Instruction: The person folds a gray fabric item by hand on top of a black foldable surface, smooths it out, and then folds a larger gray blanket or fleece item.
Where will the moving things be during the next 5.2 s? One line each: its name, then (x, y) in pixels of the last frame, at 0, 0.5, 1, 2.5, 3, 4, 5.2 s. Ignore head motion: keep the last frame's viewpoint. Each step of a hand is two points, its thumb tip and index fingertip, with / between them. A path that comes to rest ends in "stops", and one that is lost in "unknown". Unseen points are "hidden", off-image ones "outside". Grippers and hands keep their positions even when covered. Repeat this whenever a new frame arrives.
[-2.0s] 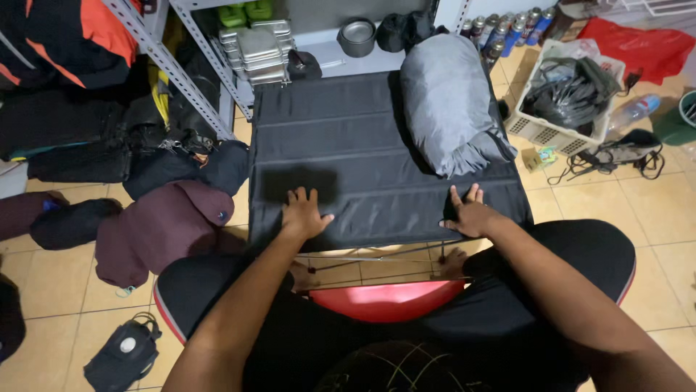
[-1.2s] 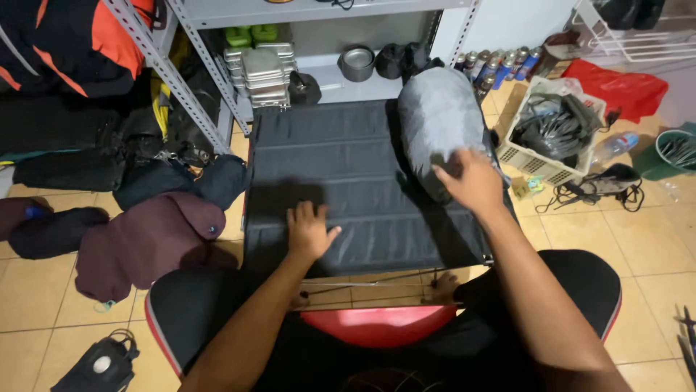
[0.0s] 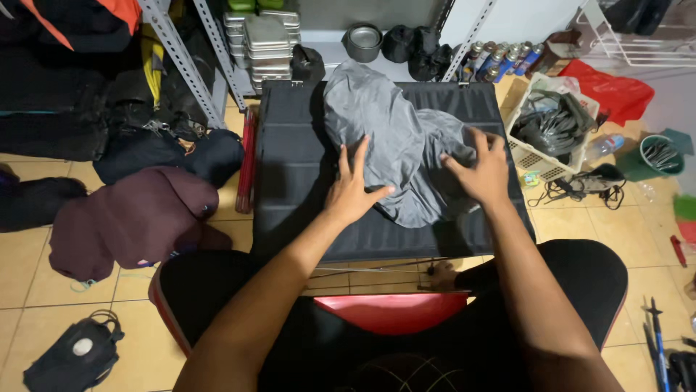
gray fleece-lined jacket: (400, 147) (386, 149) (411, 150) (392, 174) (388, 116) (398, 138) (400, 152)
left hand: (392, 192)/(365, 138) (372, 178)/(326, 131) (369, 189)/(352, 155) (315, 182)/(308, 156) (297, 121)/(291, 108) (312, 186)/(278, 126) (339, 214)/(344, 205)
right hand: (443, 161)/(469, 129) (428, 213)/(420, 177) (471, 204)/(488, 174) (466, 210)/(480, 160) (467, 147)/(473, 121) (451, 210)/(453, 194) (464, 206)/(461, 182)

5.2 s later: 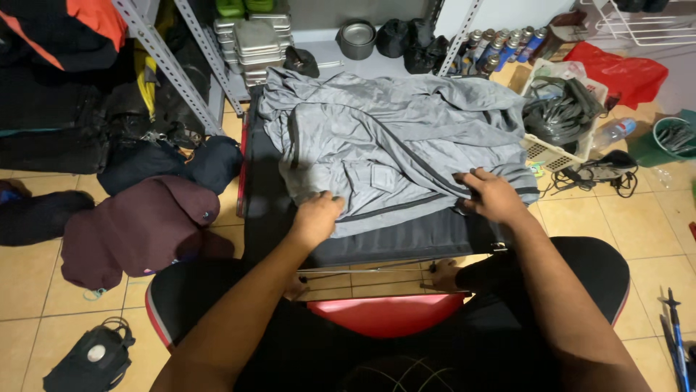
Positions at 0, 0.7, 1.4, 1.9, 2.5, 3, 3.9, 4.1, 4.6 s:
gray fleece-lined jacket: (397, 150) (398, 150) (395, 155) (397, 150) (384, 175) (379, 179) (383, 174) stops
left hand: (336, 217)/(341, 207) (323, 177)/(310, 137) (275, 208)/(297, 215) (346, 211)/(368, 191) (334, 260)/(336, 232) (342, 231)/(349, 192) (297, 180)/(280, 137) (285, 175)/(272, 137) (286, 171)/(271, 170)
right hand: (462, 203)/(458, 179) (446, 210)/(436, 203) (492, 213)/(504, 169) (498, 191)/(520, 178) (499, 221)/(509, 206) (457, 147)/(452, 133) (334, 123)/(336, 123) (355, 60)/(359, 39) (378, 138)/(376, 108)

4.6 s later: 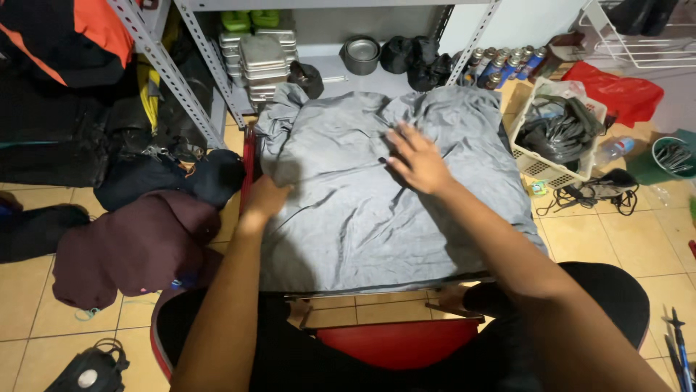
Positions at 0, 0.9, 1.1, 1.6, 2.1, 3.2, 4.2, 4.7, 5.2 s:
gray fleece-lined jacket: (391, 191) (399, 186) (395, 189) (398, 189) (398, 183) (408, 185) (405, 188) stops
left hand: (292, 190)/(277, 188) (290, 185)/(278, 181) (294, 179)/(276, 173) (324, 180)/(337, 170) (350, 219)/(327, 192) (348, 211)/(339, 196) (216, 168)/(210, 162) (270, 188)/(272, 167) (301, 196)/(306, 184)
right hand: (389, 159)/(387, 129) (314, 257)/(312, 235) (285, 264)/(285, 238) (379, 193)/(380, 168) (546, 210)/(543, 199) (502, 192)/(518, 173) (393, 178)/(385, 151) (389, 194)/(396, 188) (449, 251)/(444, 238)

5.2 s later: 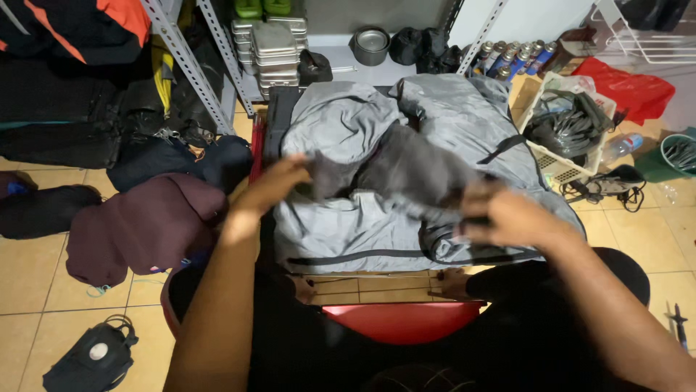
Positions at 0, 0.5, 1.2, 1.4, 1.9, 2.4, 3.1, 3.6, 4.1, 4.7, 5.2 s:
left hand: (312, 177)/(317, 166) (320, 194)/(298, 167) (318, 199)/(300, 164) (340, 199)/(324, 164) (363, 207)/(374, 193) (401, 135)/(399, 137) (392, 162)/(393, 147) (400, 211)/(379, 176) (313, 160)/(303, 150) (307, 152)/(301, 132) (331, 153)/(317, 121)
right hand: (456, 232)/(451, 220) (434, 210)/(457, 202) (537, 164)/(551, 128) (440, 209)/(444, 192) (412, 239)/(407, 228) (403, 249)/(402, 245) (404, 250)/(398, 240) (459, 187)/(469, 175) (476, 153)/(482, 149) (367, 221)/(362, 199) (380, 209)/(384, 173)

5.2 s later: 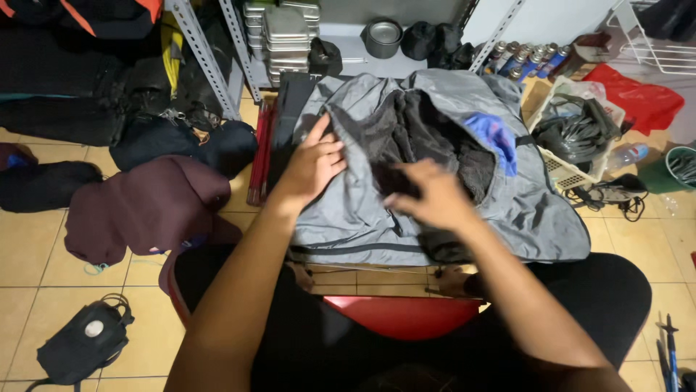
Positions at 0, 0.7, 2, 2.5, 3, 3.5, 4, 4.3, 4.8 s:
left hand: (344, 143)/(330, 110) (378, 163)/(379, 154) (376, 159)/(370, 162) (326, 133)/(325, 139) (340, 144)/(337, 144) (335, 140)/(337, 143) (333, 136)/(340, 142) (325, 143)/(319, 139) (358, 153)/(362, 163)
right hand: (390, 203)/(396, 167) (388, 156)/(389, 141) (378, 161)/(375, 171) (414, 167)/(412, 174) (408, 166)/(417, 156) (376, 166)/(380, 158) (370, 172)/(372, 159) (373, 159)/(375, 156) (362, 169)/(360, 163)

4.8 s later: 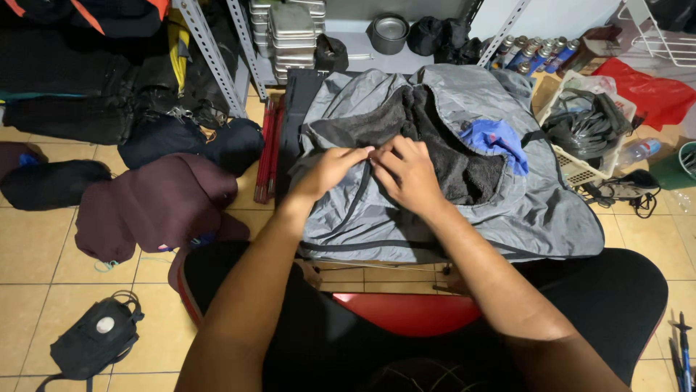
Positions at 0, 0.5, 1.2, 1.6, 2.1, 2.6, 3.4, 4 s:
left hand: (369, 148)/(373, 158) (368, 162)/(370, 159) (369, 156)/(368, 156) (361, 147)/(362, 147) (326, 129)/(323, 125) (340, 155)/(370, 144) (331, 135)/(333, 133) (298, 117)/(300, 117)
right hand: (374, 164)/(372, 159) (368, 177)/(372, 173) (368, 165)/(373, 162) (367, 165)/(367, 161) (356, 197)/(350, 191) (378, 171)/(372, 159) (352, 164)/(349, 161) (355, 196)/(359, 194)

